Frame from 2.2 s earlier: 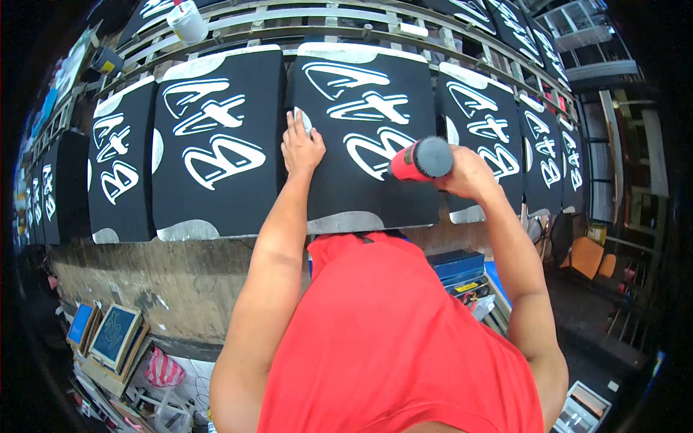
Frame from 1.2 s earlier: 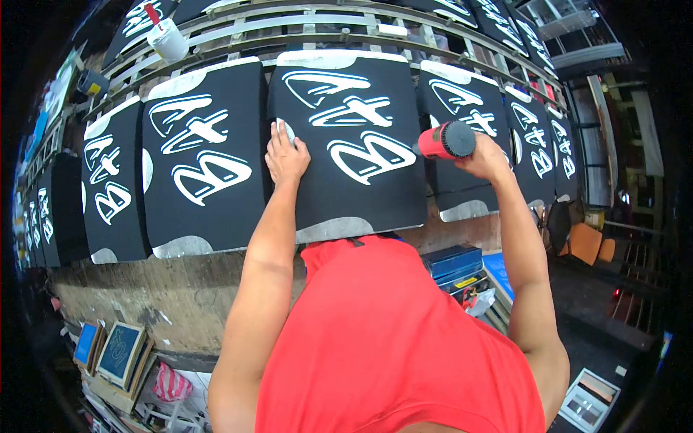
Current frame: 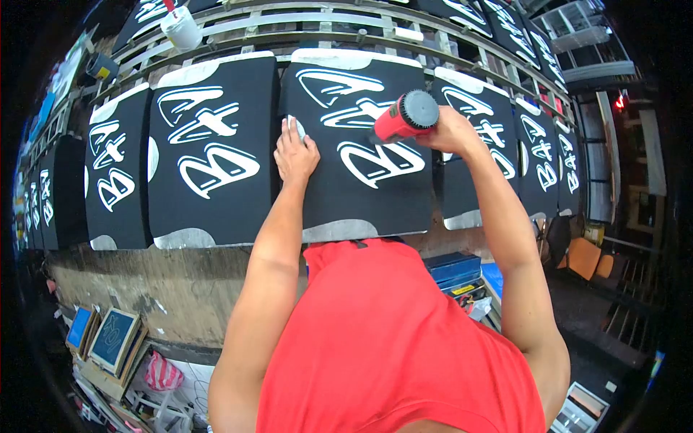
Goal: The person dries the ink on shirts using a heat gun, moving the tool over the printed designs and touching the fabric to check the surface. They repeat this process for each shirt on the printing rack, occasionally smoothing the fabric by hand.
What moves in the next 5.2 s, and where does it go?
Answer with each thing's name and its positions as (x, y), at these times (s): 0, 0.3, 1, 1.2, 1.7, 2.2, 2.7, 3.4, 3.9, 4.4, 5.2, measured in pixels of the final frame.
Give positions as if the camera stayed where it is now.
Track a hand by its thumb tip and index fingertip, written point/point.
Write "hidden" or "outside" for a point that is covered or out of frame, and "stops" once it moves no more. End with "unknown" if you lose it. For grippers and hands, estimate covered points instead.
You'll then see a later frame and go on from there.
red and black heat gun: (406, 118) (408, 131) (393, 158) (402, 166) (389, 126) (424, 147) (436, 128) (441, 153) (402, 157) (435, 174) (584, 246)
right hand: (420, 134)/(420, 119) (421, 147)/(421, 131) (409, 170)/(410, 149) (421, 179)/(421, 158) (403, 143)/(406, 127) (437, 164)/(437, 150) (445, 148)/(447, 131) (452, 169)/(451, 150) (417, 174)/(417, 153) (448, 187)/(448, 167) (579, 259)/(589, 258)

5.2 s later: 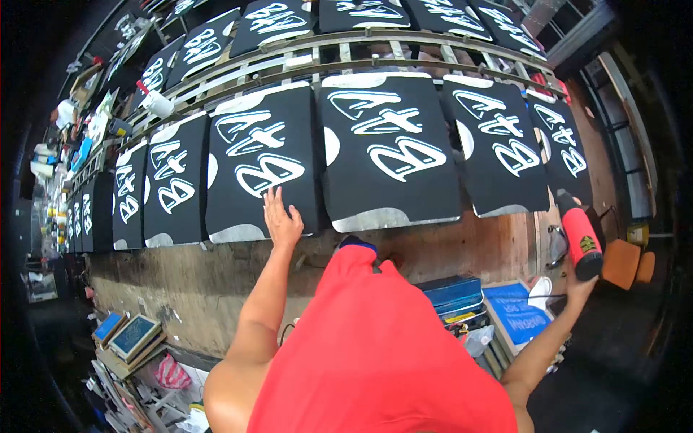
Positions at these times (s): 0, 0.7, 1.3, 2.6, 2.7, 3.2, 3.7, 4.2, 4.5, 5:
red and black heat gun: (580, 238) (428, 69) (408, 60) (342, 60) (338, 61) (344, 59) (392, 59) (411, 69) (396, 66) (374, 65)
left hand: (291, 204)/(278, 184) (311, 133)/(307, 114) stops
right hand: (573, 259)/(591, 255) (433, 85)/(431, 68) (418, 71)/(415, 60) (349, 70)/(356, 63) (345, 71)/(352, 64) (354, 68)/(361, 59) (401, 69)/(403, 60) (421, 81)/(422, 71) (408, 77)/(408, 66) (384, 72)/(384, 63)

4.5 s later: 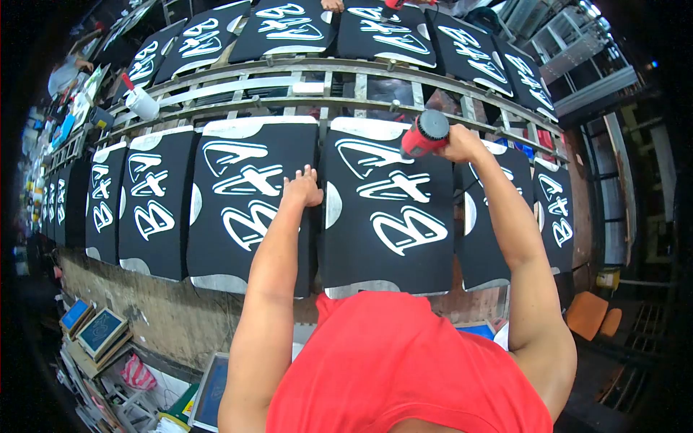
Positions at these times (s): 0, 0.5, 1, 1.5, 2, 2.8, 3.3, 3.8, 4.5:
red and black heat gun: (426, 134) (401, 127) (373, 118) (352, 119) (375, 139) (439, 139) (424, 131) (387, 130) (398, 130)
right hand: (436, 153)/(437, 136) (411, 141)/(412, 126) (384, 134)/(389, 123) (362, 135)/(367, 121) (392, 154)/(393, 137) (449, 153)/(449, 138) (433, 148)/(436, 133) (399, 145)/(399, 129) (406, 145)/(413, 131)

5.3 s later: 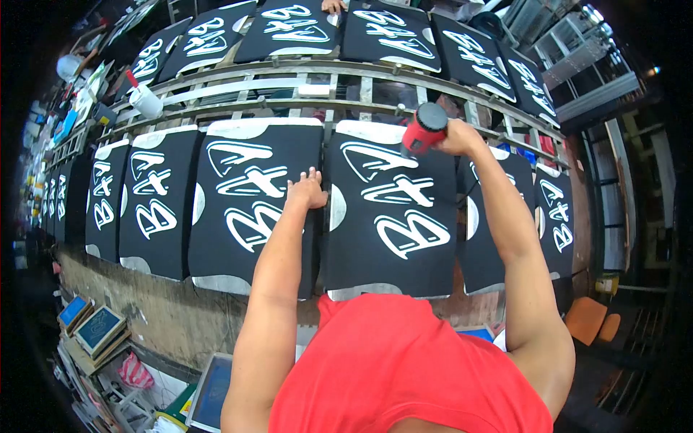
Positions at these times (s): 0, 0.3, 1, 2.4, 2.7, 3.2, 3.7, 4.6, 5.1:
red and black heat gun: (424, 129) (389, 116) (385, 147) (437, 155) (419, 156) (379, 168) (417, 163) (455, 172) (420, 165)
right hand: (433, 146)/(434, 127) (397, 133)/(403, 121) (399, 164)/(404, 150) (444, 177)/(448, 162) (430, 174)/(431, 159) (393, 185)/(401, 173) (428, 178)/(437, 168) (465, 188)/(465, 174) (430, 183)/(437, 172)

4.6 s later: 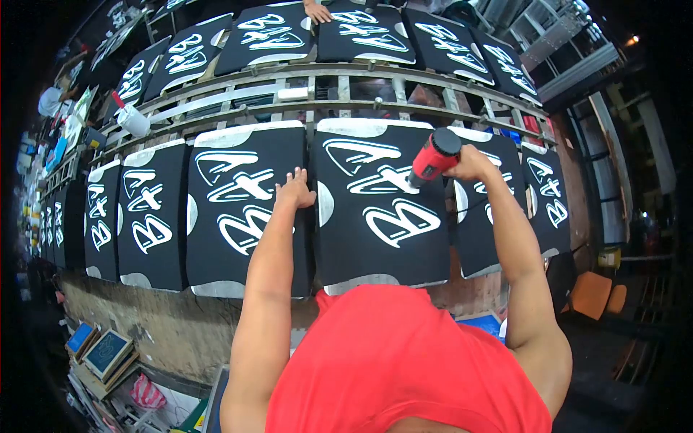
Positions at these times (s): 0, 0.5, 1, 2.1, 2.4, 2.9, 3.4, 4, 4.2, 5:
red and black heat gun: (436, 156) (399, 151) (369, 161) (451, 171) (441, 172) (400, 167) (380, 170) (450, 187) (467, 197) (420, 177)
left hand: (309, 190)/(301, 166) (309, 192)/(302, 166) (311, 193)/(302, 166) (313, 196)/(312, 176) (320, 206)/(318, 182) (328, 224)/(323, 198) (330, 230)/(323, 204) (339, 253)/(323, 230) (343, 259)/(324, 238) (344, 260)/(324, 241)
right hand: (448, 170)/(447, 157) (411, 168)/(417, 157) (381, 178)/(387, 163) (464, 186)/(463, 173) (453, 189)/(455, 175) (413, 181)/(416, 169) (393, 186)/(398, 171) (463, 205)/(467, 193) (479, 211)/(482, 199) (433, 190)/(435, 176)

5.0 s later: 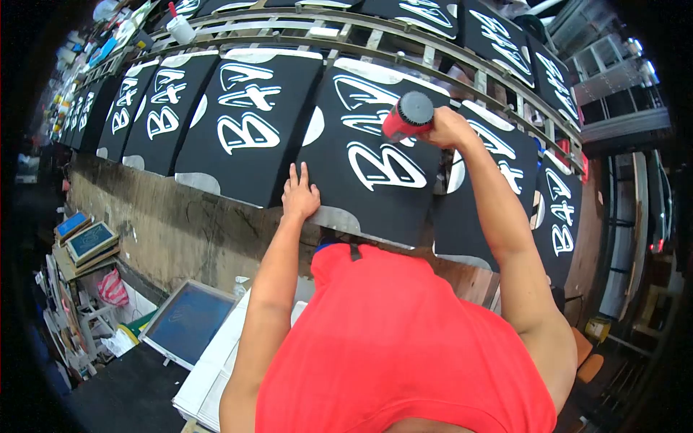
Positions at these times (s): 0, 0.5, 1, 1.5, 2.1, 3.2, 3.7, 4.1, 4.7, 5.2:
red and black heat gun: (408, 117) (386, 121) (358, 118) (403, 143) (360, 117) (451, 169) (450, 165) (434, 147) (407, 133) (404, 149)
right hand: (418, 133)/(426, 123) (398, 136)/(407, 126) (373, 134)/(377, 120) (417, 160)/(423, 147) (375, 133)/(382, 121) (463, 186)/(468, 174) (463, 179)/(467, 168) (448, 162)/(446, 147) (420, 147)/(422, 134) (419, 162)/(423, 150)

